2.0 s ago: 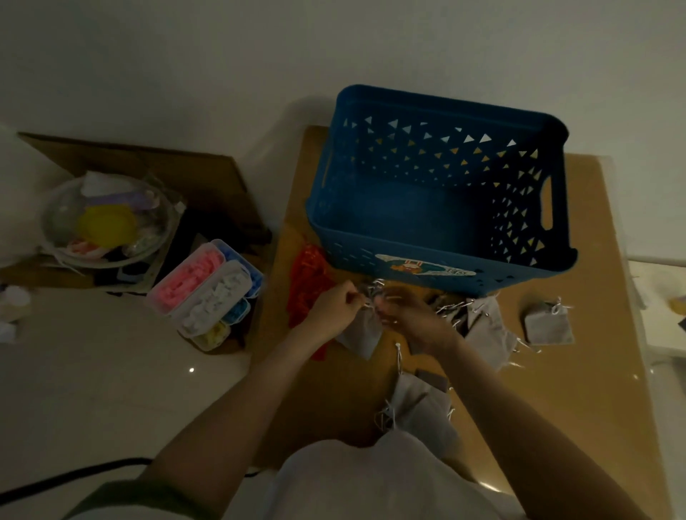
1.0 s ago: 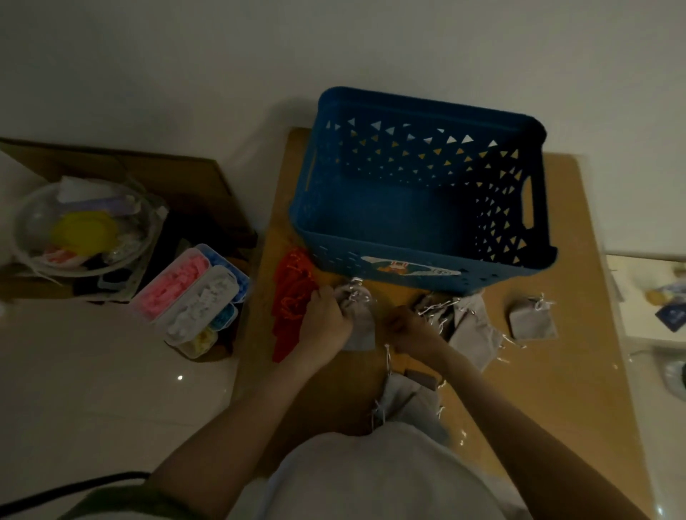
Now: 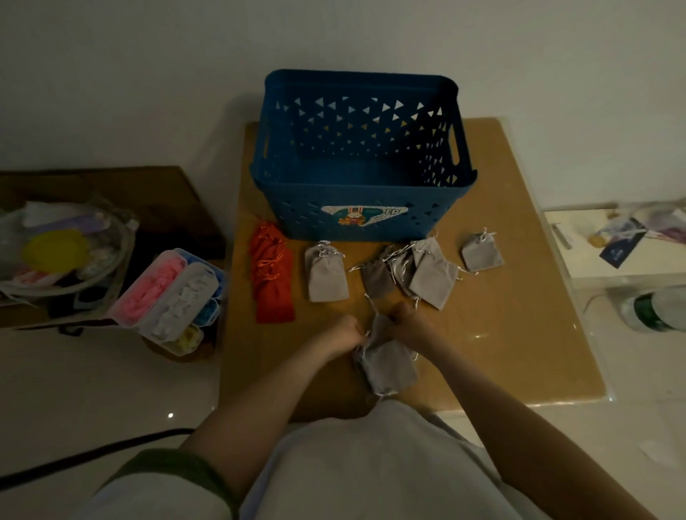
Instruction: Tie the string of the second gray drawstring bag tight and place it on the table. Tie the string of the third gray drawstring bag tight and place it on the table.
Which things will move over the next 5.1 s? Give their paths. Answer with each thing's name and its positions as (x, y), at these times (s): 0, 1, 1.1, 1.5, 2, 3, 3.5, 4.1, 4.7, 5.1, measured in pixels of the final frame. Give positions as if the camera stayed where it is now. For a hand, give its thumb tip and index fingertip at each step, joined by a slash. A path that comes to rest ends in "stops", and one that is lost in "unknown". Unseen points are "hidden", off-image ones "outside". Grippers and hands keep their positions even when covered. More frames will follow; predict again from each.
gray drawstring bag: (390, 365) (380, 272) (372, 262) (350, 240) (352, 242) (350, 223) (366, 236) (369, 223) (363, 220) (367, 202)
left hand: (367, 338)/(363, 338) (363, 261)/(359, 265) (354, 230)/(359, 235) (306, 195)/(320, 201) (342, 194)/(355, 211) (345, 185)/(359, 205) (335, 169)/(352, 181) (344, 164)/(340, 166) (343, 169)/(344, 171) (319, 157)/(333, 173)
right hand: (383, 316)/(390, 315) (386, 235)/(379, 239) (384, 227)/(377, 231) (389, 207)/(382, 226) (377, 196)/(374, 200) (364, 175)/(362, 175) (353, 185)/(346, 177) (351, 169)/(346, 168) (354, 179)/(356, 183) (382, 156)/(377, 166)

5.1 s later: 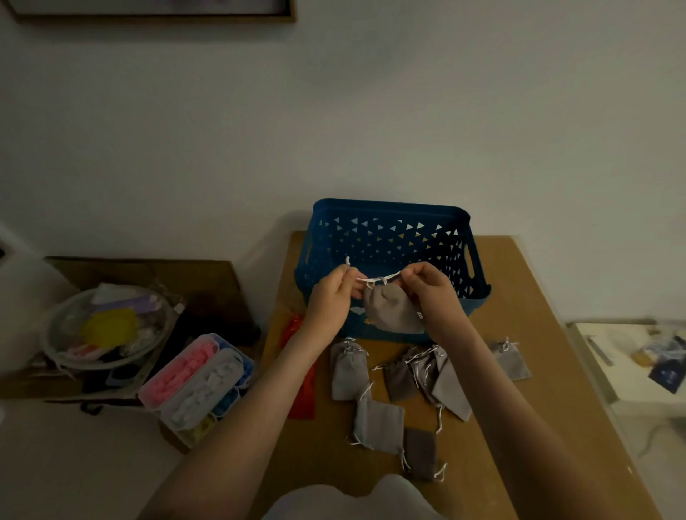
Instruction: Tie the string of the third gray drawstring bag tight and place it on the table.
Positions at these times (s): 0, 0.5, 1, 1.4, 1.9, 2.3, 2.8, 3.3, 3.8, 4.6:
gray drawstring bag: (391, 308) (383, 275) (373, 281) (370, 302) (365, 314) (373, 317) (403, 338) (402, 325) (395, 327) (381, 328)
left hand: (353, 269)/(363, 282) (341, 280)/(347, 301) (349, 264)/(357, 281) (379, 263)/(382, 283) (370, 261)/(376, 252) (378, 279)/(377, 283) (394, 288)/(401, 311) (402, 287)/(396, 304) (384, 279)/(400, 285) (385, 277)/(399, 289)
right hand: (405, 271)/(400, 279) (423, 287)/(411, 287) (423, 274)/(408, 270) (385, 284)/(377, 288) (376, 293)/(378, 296) (391, 288)/(390, 300) (398, 281)/(395, 293) (405, 269)/(400, 280) (419, 284)/(418, 302) (391, 284)/(388, 273)

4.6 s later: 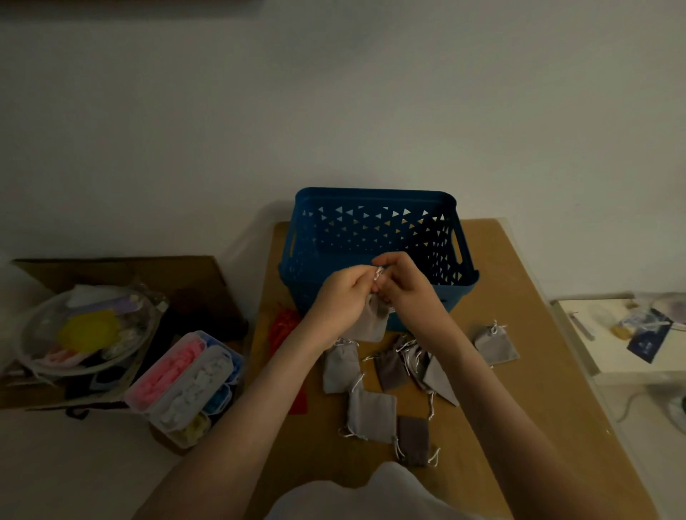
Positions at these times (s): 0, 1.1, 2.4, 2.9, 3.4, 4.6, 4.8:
gray drawstring bag: (370, 321) (368, 312) (359, 326) (371, 324) (358, 329) stops
left hand: (372, 269)/(387, 280) (371, 271)/(380, 273) (375, 288)/(373, 286) (364, 282)/(368, 281) (364, 290)/(367, 292) (347, 295)/(344, 302) (348, 310)/(342, 315)
right hand: (379, 275)/(375, 264) (372, 280)/(370, 283) (371, 288)/(373, 302) (372, 281)/(371, 297) (369, 290)/(369, 299) (371, 296)/(381, 302) (373, 301)/(379, 307)

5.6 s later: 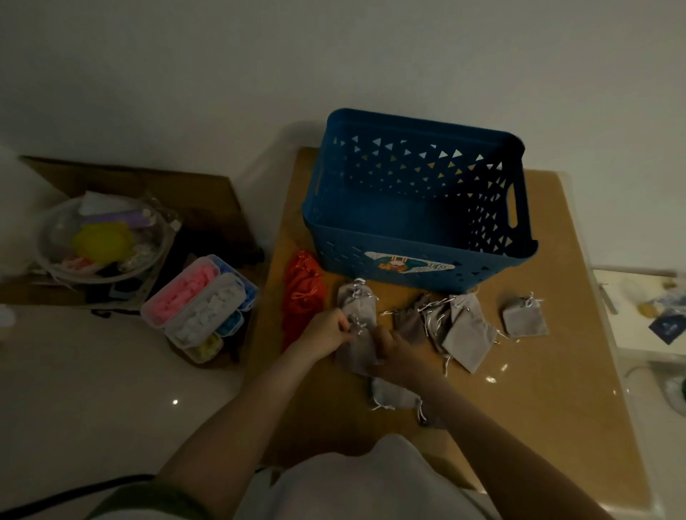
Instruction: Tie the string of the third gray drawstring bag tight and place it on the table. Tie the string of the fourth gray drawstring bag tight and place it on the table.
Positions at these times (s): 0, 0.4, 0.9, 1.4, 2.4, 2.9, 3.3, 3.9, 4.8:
gray drawstring bag: (393, 390) (398, 388) (396, 370) (395, 333) (408, 243) (508, 291) (469, 333) (473, 307) (461, 260)
left hand: (353, 335)/(348, 330) (353, 315)/(342, 305) (369, 316)/(363, 338) (346, 260)/(359, 282) (377, 160)/(385, 166) (438, 183)/(449, 203) (420, 157)/(428, 188) (402, 193)/(409, 176) (393, 161)/(395, 164)
right hand: (368, 367)/(371, 331) (399, 361)/(397, 349) (406, 341)/(409, 336) (451, 273)/(439, 290) (482, 162)/(477, 150) (422, 137)/(432, 151) (405, 211)/(397, 194) (430, 191)/(414, 190) (457, 174)/(448, 184)

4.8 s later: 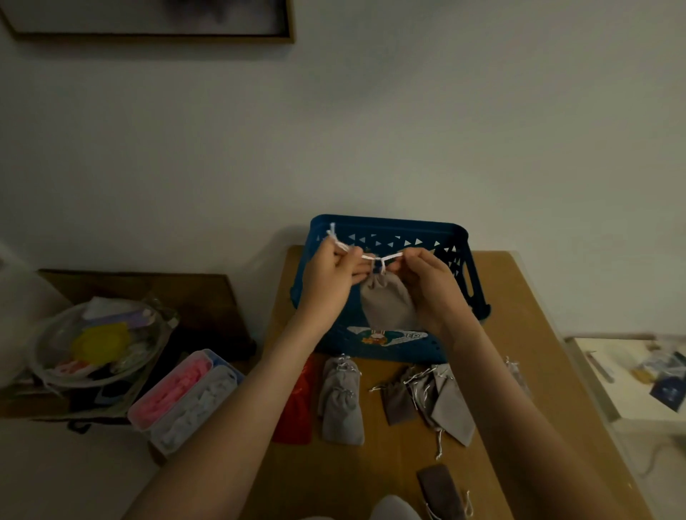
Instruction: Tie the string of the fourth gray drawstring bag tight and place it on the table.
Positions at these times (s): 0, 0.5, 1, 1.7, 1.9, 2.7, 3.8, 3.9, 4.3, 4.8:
gray drawstring bag: (387, 301) (372, 264) (366, 324) (374, 311) (374, 318) (369, 314) (370, 309) (370, 309) (369, 304) (379, 306)
left hand: (355, 248)/(356, 250) (356, 248)/(354, 255) (371, 248)/(370, 256) (366, 262)/(371, 265) (377, 270)/(372, 275) (367, 262)/(377, 270) (382, 259)/(387, 253) (381, 251)/(383, 249) (367, 271)/(367, 272) (357, 274)/(370, 270)
right hand: (405, 254)/(398, 262) (428, 251)/(411, 249) (373, 267)/(362, 282) (376, 256)/(373, 264) (374, 260)/(372, 266) (403, 265)/(394, 261) (372, 285)/(365, 292) (371, 281)/(367, 294) (381, 264)/(373, 280) (376, 264)/(385, 264)

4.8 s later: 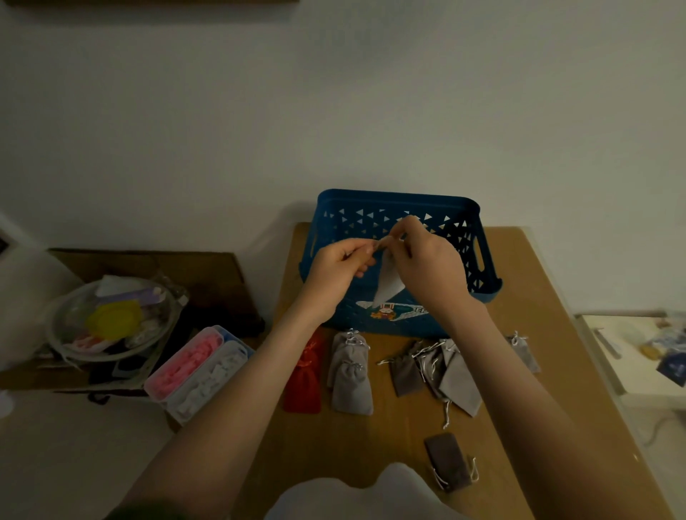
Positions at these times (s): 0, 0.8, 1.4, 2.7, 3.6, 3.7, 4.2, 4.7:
gray drawstring bag: (389, 279) (397, 293) (378, 272) (374, 279) (369, 275) (367, 277) (353, 289) (352, 293)
left hand: (367, 247)/(380, 243) (374, 258)/(384, 265) (370, 232)/(378, 246) (371, 239)/(382, 243) (369, 235)/(371, 258) (368, 237)/(376, 253) (366, 238)/(377, 241) (374, 242)/(383, 247)
right hand: (387, 236)/(396, 237) (372, 241)/(380, 249) (383, 221)/(391, 227) (381, 245)/(379, 236) (388, 244)/(382, 245) (385, 243)/(380, 244) (370, 251)/(368, 265) (380, 251)/(377, 267)

